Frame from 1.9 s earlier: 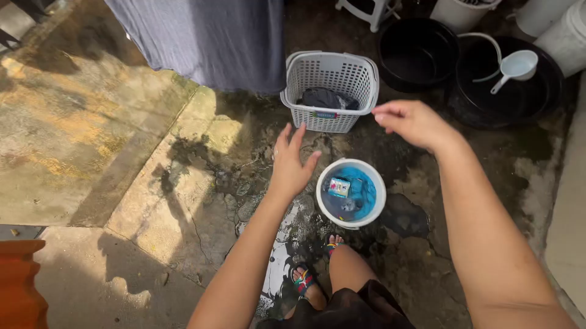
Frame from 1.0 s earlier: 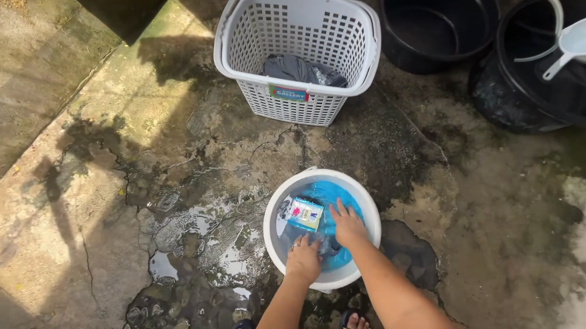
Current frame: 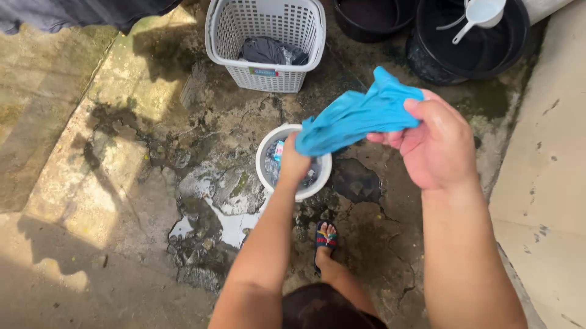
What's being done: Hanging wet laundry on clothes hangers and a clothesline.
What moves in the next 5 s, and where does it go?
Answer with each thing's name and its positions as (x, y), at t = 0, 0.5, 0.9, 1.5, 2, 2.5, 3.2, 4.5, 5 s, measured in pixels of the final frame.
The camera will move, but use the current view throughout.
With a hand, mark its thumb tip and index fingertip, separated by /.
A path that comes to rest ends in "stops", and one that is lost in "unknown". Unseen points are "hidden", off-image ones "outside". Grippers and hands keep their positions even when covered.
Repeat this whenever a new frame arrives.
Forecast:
turquoise shirt: (359, 115) (296, 173) (291, 174) (294, 182) (297, 191) (297, 188) (310, 206) (214, 116) (101, 247)
left hand: (316, 145)/(303, 132) (299, 148)/(294, 126) (265, 168)/(282, 151) (260, 140)/(271, 123) (273, 146)/(274, 122) (259, 137)/(275, 125) (342, 169)/(331, 177) (122, 65)/(173, 61) outside
right hand: (415, 103)/(395, 107) (331, 125)/(302, 133) (321, 133)/(295, 129) (342, 135)/(305, 134) (346, 143)/(303, 155) (346, 136)/(308, 143) (242, 217)/(251, 218) (271, 63)/(255, 73) (241, 136)/(267, 128)

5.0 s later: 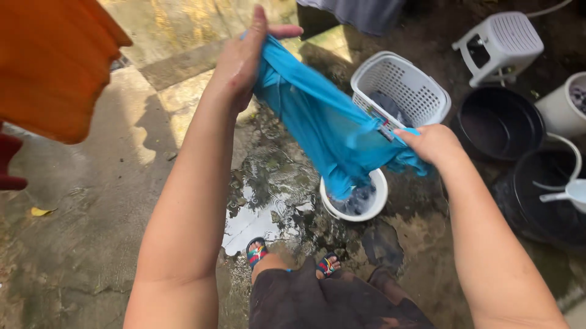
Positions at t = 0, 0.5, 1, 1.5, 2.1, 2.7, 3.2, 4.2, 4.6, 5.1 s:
turquoise shirt: (328, 125) (310, 140) (274, 142) (218, 134) (235, 160) (239, 119) (240, 131) (250, 123) (263, 121) (255, 109)
left hand: (254, 9)/(295, 33) (241, 152)/(237, 150) (265, 94)/(271, 73) (149, 92)/(159, 92) (165, 127)/(157, 112) (189, 142)/(179, 145) (142, 87)/(161, 78) (161, 90)/(168, 82) (200, 96)/(195, 91) (150, 46)/(159, 27)
right hand: (396, 134)/(410, 142) (373, 106)/(378, 97) (300, 85)/(298, 57) (266, 108)/(258, 93) (306, 96)/(311, 89) (265, 71)/(262, 67) (335, 102)/(336, 66) (337, 72)/(321, 72) (336, 117)/(324, 95) (334, 49)/(323, 37)

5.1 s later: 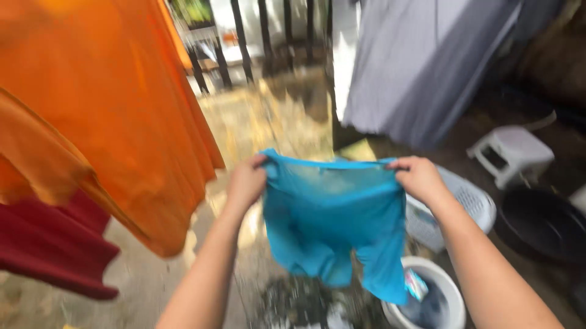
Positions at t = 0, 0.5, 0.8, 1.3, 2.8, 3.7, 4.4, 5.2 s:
turquoise shirt: (334, 219) (289, 148) (272, 120) (268, 127) (334, 215) (357, 257) (389, 285) (347, 253)
black plastic hanger: hidden hidden outside outside (416, 203) (348, 224) (391, 221) (356, 216)
left hand: (259, 169)/(266, 156) (281, 112)/(284, 97) (266, 100)/(268, 90) (257, 117)/(259, 108) (335, 165)/(347, 149) (297, 201)/(310, 200) (362, 241)/(365, 210) (321, 225)/(314, 221)
right hand: (400, 176)/(388, 167) outside outside outside (438, 228)/(387, 238) (357, 230)/(375, 243) (393, 227)/(399, 237) (432, 205)/(431, 209)

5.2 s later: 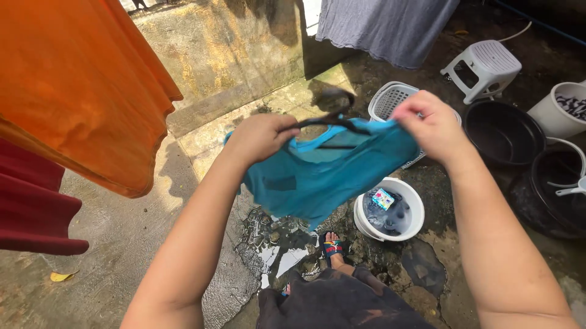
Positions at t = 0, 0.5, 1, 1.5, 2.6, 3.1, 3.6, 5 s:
turquoise shirt: (325, 174) (333, 161) outside outside (371, 69) stops
grey patterned shorts: hidden hidden hidden hidden hidden (384, 224) (363, 224) (444, 199)
black plastic hanger: (331, 123) (316, 68) outside outside hidden hidden hidden hidden
left hand: (296, 135)/(289, 134) (282, 79)/(276, 72) outside outside (391, 43)/outside (361, 230)/(356, 211) (358, 234)/(355, 223) (428, 203)/(431, 192)
right hand: (406, 102)/(405, 108) (396, 101)/(395, 83) outside outside outside (423, 261)/(424, 261) (362, 243)/(360, 239) (446, 223)/(442, 228)

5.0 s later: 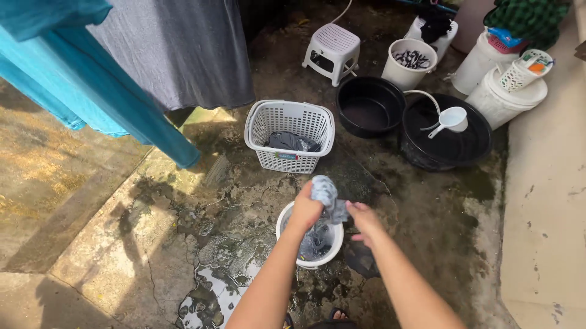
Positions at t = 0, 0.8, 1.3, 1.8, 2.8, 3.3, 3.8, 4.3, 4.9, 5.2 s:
grey patterned shorts: (326, 197) (339, 198) (347, 208) (346, 202) (298, 197) (277, 194) (205, 245) outside outside outside
left hand: (324, 195)/(321, 181) (295, 176)/(326, 170) (313, 180)/(328, 183) (317, 189)/(324, 188) (341, 188)/(332, 200) (250, 178)/(262, 177) (136, 250)/(156, 253) outside outside outside
right hand: (349, 202)/(349, 207) (355, 187)/(337, 179) (372, 182)/(352, 185) (366, 176)/(345, 180) (276, 228)/(279, 228) (306, 185)/(306, 179) (258, 160)/(253, 169) outside outside outside

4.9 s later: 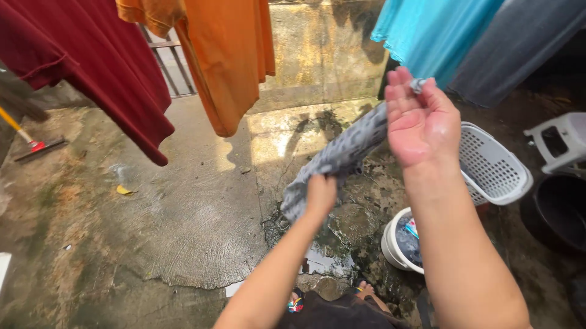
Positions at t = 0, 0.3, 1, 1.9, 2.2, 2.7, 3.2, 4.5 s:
grey patterned shorts: (341, 154) (330, 197) (332, 202) (346, 159) (345, 148) (340, 122) (322, 87) (343, 81)
left hand: (332, 177)/(335, 167) (337, 149)/(343, 149) (298, 185)/(301, 187) (271, 110)/(268, 111) (251, 99)/(251, 95) (267, 90)/(271, 89) (345, 19)/outside (368, 13)/(380, 8)
right hand: (426, 81)/(414, 82) (336, 186)/(346, 149) (349, 165)/(333, 161) (418, 132)/(414, 144) (443, 122)/(432, 120) (457, 102)/(446, 93) outside (446, 38)/(450, 36)

